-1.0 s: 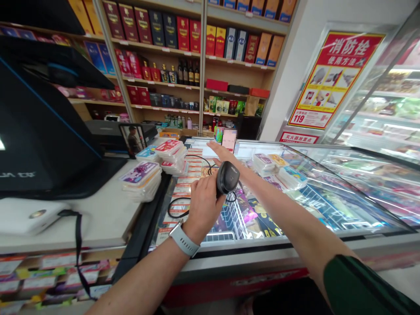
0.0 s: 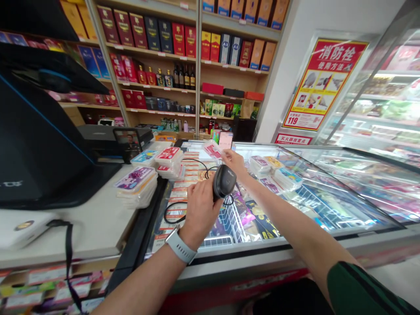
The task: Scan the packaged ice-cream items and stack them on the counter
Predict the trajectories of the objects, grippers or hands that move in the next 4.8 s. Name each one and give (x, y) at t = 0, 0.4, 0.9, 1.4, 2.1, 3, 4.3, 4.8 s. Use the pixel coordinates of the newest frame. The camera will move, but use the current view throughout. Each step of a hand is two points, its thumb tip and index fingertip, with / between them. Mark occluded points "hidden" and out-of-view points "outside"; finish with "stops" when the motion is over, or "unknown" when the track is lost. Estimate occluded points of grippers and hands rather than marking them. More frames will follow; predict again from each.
red-label ice-cream box: (214, 151) (243, 162) (237, 167) (236, 168) (243, 168) (269, 182) (272, 184) (272, 184)
red-label ice-cream box: (169, 154) (169, 154) (169, 154) (169, 154) (169, 154) (169, 154) (172, 154) (195, 176)
right hand: (221, 155)/(220, 152) (249, 167)/(247, 165) (245, 172)/(242, 170) (243, 172)/(241, 170) (252, 170)/(250, 166) (270, 191)/(272, 187) (187, 160)/(178, 149) (203, 175)/(198, 169)

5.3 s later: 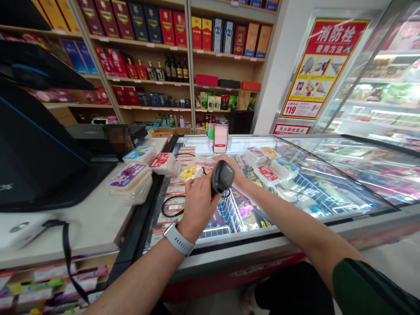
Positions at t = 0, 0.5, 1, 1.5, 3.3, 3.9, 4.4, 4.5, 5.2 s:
red-label ice-cream box: (213, 166) (234, 159) (232, 159) (231, 160) (268, 172) stops
yellow-label ice-cream box: (190, 172) (190, 172) (190, 172) (190, 172) (190, 172) (200, 169) (209, 166) (213, 164) (230, 161)
right hand: (215, 164)/(212, 163) (241, 160)/(239, 159) (239, 160)/(237, 159) (239, 160)/(236, 159) (226, 174)/(218, 166) unknown

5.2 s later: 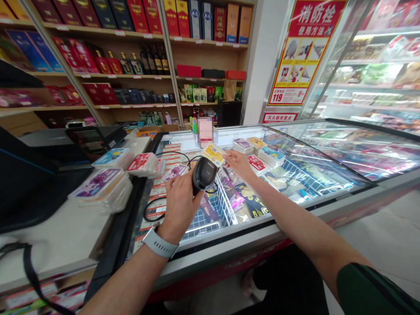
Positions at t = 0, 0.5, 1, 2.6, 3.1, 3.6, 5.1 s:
yellow-label ice-cream box: (214, 155) (213, 156) (213, 157) (257, 159) stops
purple-label ice-cream box: (175, 173) (175, 173) (175, 173) (175, 173) (175, 173) (179, 172) (215, 150)
right hand: (223, 155)/(222, 157) (222, 157)/(220, 157) (221, 158)/(219, 157) (233, 169)/(228, 158) unknown

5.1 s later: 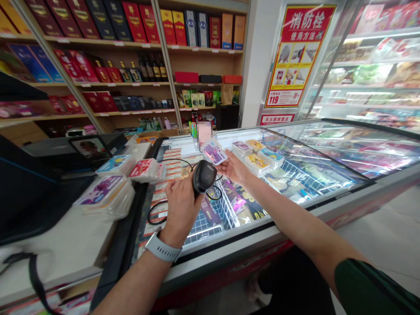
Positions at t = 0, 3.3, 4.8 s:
purple-label ice-cream box: (215, 154) (257, 160) (257, 160)
red-label ice-cream box: (142, 168) (151, 169) (212, 152)
right hand: (226, 149)/(216, 158) (161, 178)/(156, 171) (220, 159)/(222, 159)

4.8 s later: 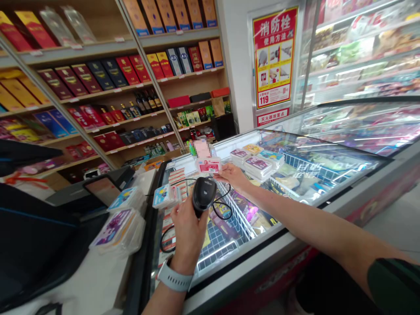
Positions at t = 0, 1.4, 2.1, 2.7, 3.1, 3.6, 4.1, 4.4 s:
red-label ice-cream box: (209, 167) (237, 150) (250, 147) stops
blue-label ice-cream box: (163, 195) (163, 195) (163, 195) (163, 195) (163, 196) (190, 177) (208, 166) (205, 167)
right hand: (218, 172)/(221, 171) (247, 151)/(246, 149) (265, 145)/(259, 143) (192, 191)/(181, 183) (170, 205)/(163, 197) (197, 178)/(196, 177) (216, 171)/(220, 169) (215, 172)/(218, 171)

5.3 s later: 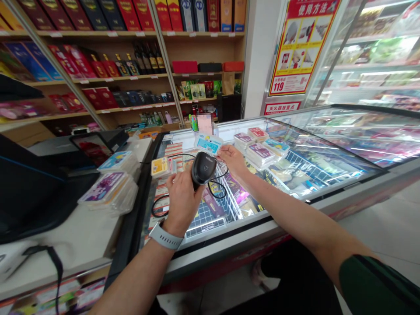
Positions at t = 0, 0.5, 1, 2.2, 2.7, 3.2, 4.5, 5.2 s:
blue-label ice-cream box: (208, 144) (210, 145) (241, 140) (242, 136) stops
yellow-label ice-cream box: (160, 166) (160, 166) (160, 166) (160, 166) hidden hidden (213, 147) (217, 143)
right hand: (217, 151)/(220, 150) (218, 151)/(221, 150) (236, 144)/(235, 141) (207, 162)/(203, 160) unknown

